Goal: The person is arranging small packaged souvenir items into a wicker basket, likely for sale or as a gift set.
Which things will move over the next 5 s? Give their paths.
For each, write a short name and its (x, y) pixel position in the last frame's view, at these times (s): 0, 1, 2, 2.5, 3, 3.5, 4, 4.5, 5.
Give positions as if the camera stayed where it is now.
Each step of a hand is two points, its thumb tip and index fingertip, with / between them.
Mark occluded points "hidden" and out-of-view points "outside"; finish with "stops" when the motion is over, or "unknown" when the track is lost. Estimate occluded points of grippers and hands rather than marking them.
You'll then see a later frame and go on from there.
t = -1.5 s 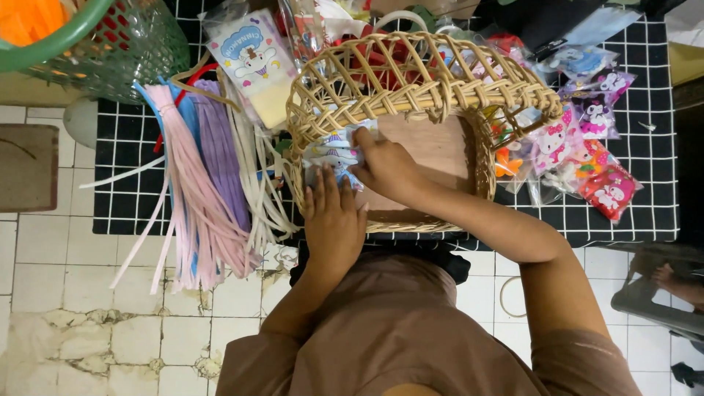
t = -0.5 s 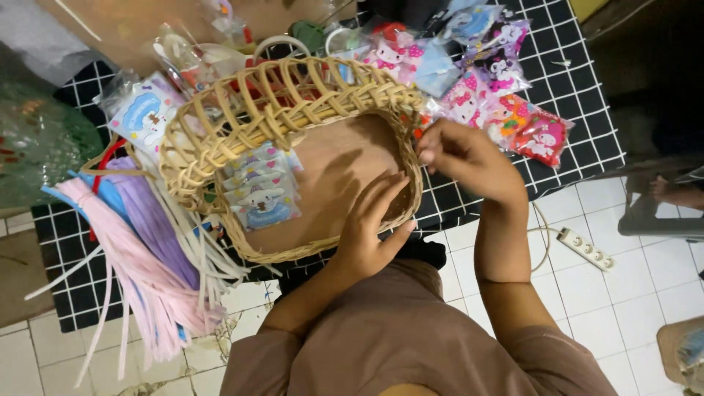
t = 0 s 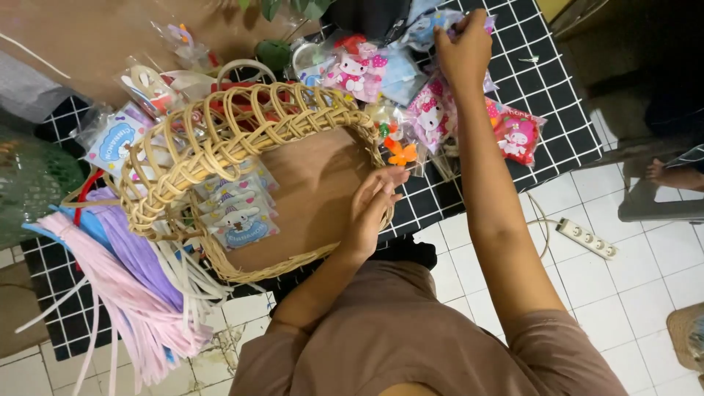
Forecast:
blue Cinnamoroll packet: (436, 26) (413, 156) (390, 178) (305, 209) (266, 230) (265, 231) (255, 244) stops
blue Cinnamoroll packet: outside outside outside outside outside outside outside outside (446, 9)
left hand: (391, 186)/(401, 172) (395, 187)/(396, 168) (352, 184)/(358, 205) (277, 221)/(277, 226) (236, 250)/(212, 234) (261, 238)/(252, 235) (369, 218)/(361, 198) (396, 193)/(392, 175) (392, 193)/(389, 172)
right hand: (437, 28)/(461, 28) (413, 181)/(433, 167) (421, 192)/(423, 196) (324, 210)/(332, 177) (284, 229)/(269, 205) (286, 231)/(273, 198) (406, 161)/(401, 155) outside (463, 13)/(464, 8)

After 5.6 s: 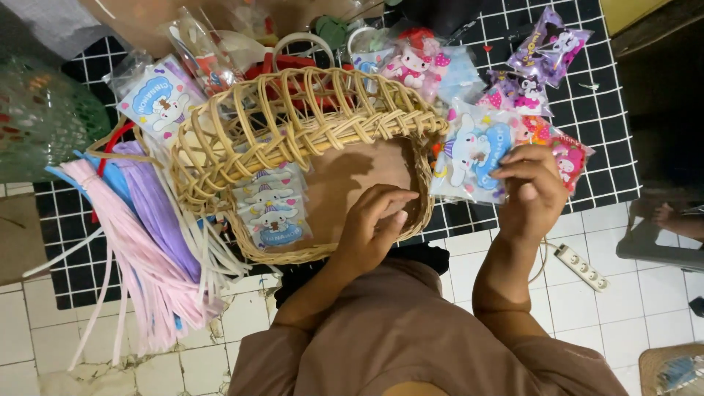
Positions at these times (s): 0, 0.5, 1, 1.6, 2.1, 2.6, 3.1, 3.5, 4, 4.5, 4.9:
blue Cinnamoroll packet: (475, 154) (414, 185) (341, 201) (333, 198) (335, 202) (341, 209) (341, 210) (337, 205) (296, 217) stops
left hand: (405, 213)/(416, 195) (392, 231)/(384, 189) (310, 207)/(323, 206) (308, 206)/(315, 214) (309, 205)/(314, 211) (296, 203)/(312, 221) (295, 204)/(309, 231) (250, 223)/(258, 198) (256, 219)/(260, 202) (280, 215)/(286, 203) (285, 215)/(281, 200)
right hand: (529, 192)/(498, 171) (402, 256)/(418, 209) (370, 210)/(397, 163) (345, 206)/(345, 184) (361, 191)/(358, 194) (365, 188)/(364, 203) (358, 204)/(361, 198) (346, 202)/(347, 194) (315, 208)/(309, 191) (303, 219)/(301, 201) (303, 223)/(300, 196)

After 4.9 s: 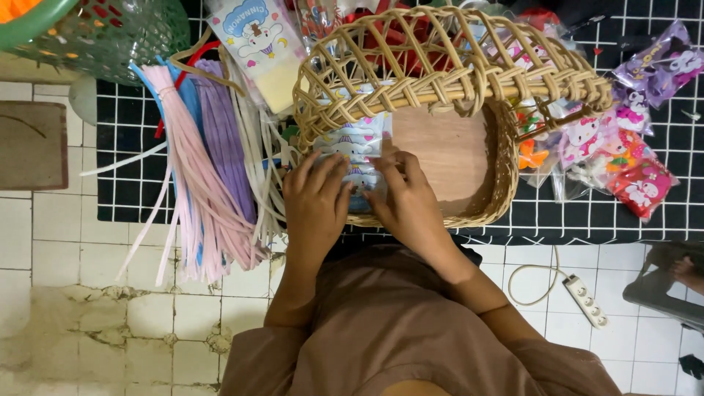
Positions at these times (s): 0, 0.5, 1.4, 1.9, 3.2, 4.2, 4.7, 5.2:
blue Cinnamoroll packet: hidden hidden (548, 76) (603, 57) (410, 178) (365, 185) (359, 188) (369, 190)
left hand: (351, 179)/(349, 162) (378, 191)/(372, 173) (522, 203)/(525, 183) (515, 201)/(518, 182) (392, 185)/(378, 197) (335, 181)/(337, 159) (335, 185)/(334, 171) (368, 183)/(367, 154)
right hand: (365, 191)/(371, 163) (409, 208)/(415, 176) (554, 93)/(550, 57) (639, 68)/(628, 69) (430, 187)/(441, 164) (388, 187)/(390, 166) (380, 192)/(379, 169) (387, 185)/(391, 147)

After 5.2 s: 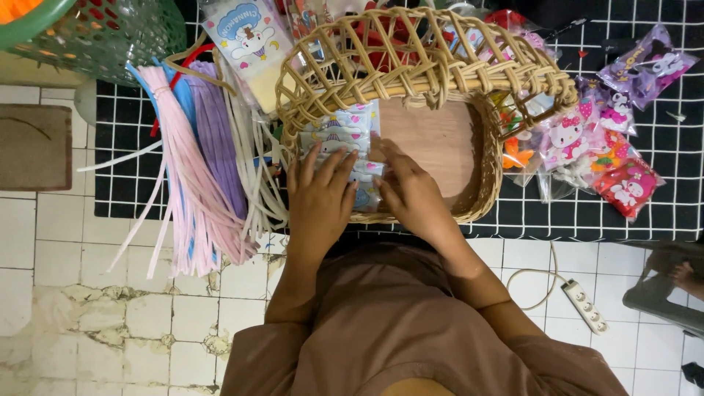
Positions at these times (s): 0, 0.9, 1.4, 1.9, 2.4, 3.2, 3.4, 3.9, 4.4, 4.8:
blue Cinnamoroll packet: (357, 187) (337, 186) stops
blue Cinnamoroll packet: (560, 83) (560, 83) (546, 94) (544, 82) (610, 133) (450, 164) (453, 144) (438, 123) (438, 109) (440, 112)
left hand: (356, 179)/(355, 151) (458, 208)/(461, 171) (487, 218)/(493, 191) (485, 213)/(490, 185) (470, 201)/(474, 173) (428, 163)/(428, 154) (422, 145)/(423, 127) (410, 127)/(411, 112) (421, 128)/(403, 95) (427, 142)/(421, 103)
right hand: (373, 181)/(377, 144) (534, 157)/(533, 137) (519, 120)/(535, 85) (552, 94)/(547, 92) (638, 138)/(623, 144) (480, 156)/(476, 156) (506, 148)/(507, 135) (525, 136)/(531, 125) (527, 138)/(536, 124) (533, 136)/(544, 122)

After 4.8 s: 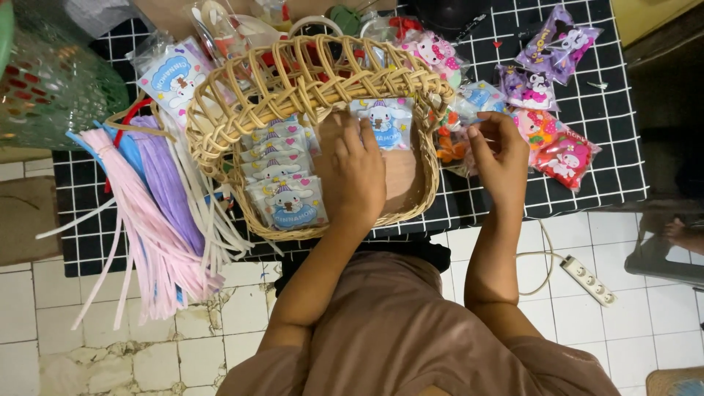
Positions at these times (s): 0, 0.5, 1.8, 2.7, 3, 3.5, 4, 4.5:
blue Cinnamoroll packet: (481, 99) (481, 99) (539, 91) (392, 143) (387, 140) (383, 133) stops
left hand: (379, 153)/(362, 118) (403, 160)/(389, 136) (415, 178)/(407, 155) (373, 162)/(367, 146) (364, 162)/(347, 134) (382, 170)/(357, 130) (398, 178)/(384, 144) (403, 188)/(393, 152)
right hand: (470, 130)/(479, 115) (476, 128)/(484, 114) (563, 100)/(572, 104) (401, 164)/(418, 144) (399, 160)/(418, 143) (393, 160)/(426, 113) (401, 157)/(413, 117) (494, 113)/(510, 103)

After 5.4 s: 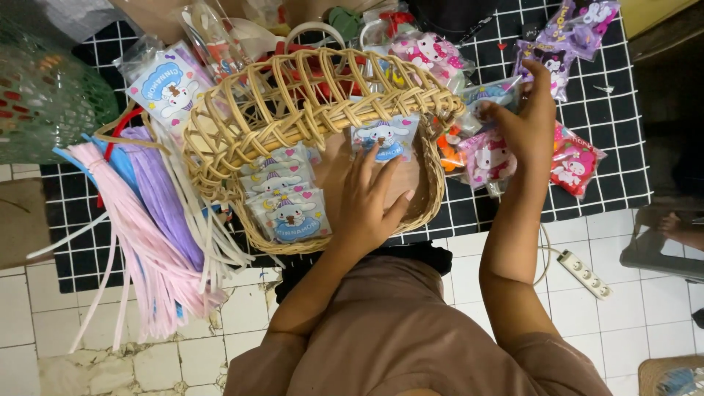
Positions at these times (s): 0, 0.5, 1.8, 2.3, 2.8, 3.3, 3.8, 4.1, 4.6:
blue Cinnamoroll packet: (384, 140) (372, 130) (372, 130) (372, 130) hidden hidden hidden hidden hidden
blue Cinnamoroll packet: (492, 97) (545, 113) (378, 149) (380, 149) (387, 150) (390, 155) (391, 156) (388, 156) (383, 160)
blue Cinnamoroll packet: hidden hidden hidden hidden hidden (378, 58) (389, 47) (442, 35) (462, 189)
pink Hello Kitty packet: (429, 56) (429, 56) (429, 56) (429, 56) (445, 56) (456, 56) (457, 68) (458, 78) (458, 78)
left hand: (409, 194)/(400, 158) (400, 189)/(396, 158) (390, 178)/(357, 140) (395, 188)/(371, 146) (398, 177)/(358, 135) (403, 181)/(367, 136) (404, 181)/(368, 137) (400, 181)/(366, 136) (397, 206)/(394, 163)
right hand: (483, 107)/(522, 64) (569, 127)/(590, 115) (399, 150)/(406, 119) (423, 171)/(423, 153) (417, 57)/(411, 44) (392, 72)/(388, 32) (410, 45)/(408, 45) (477, 33)/(482, 35) (485, 165)/(508, 149)

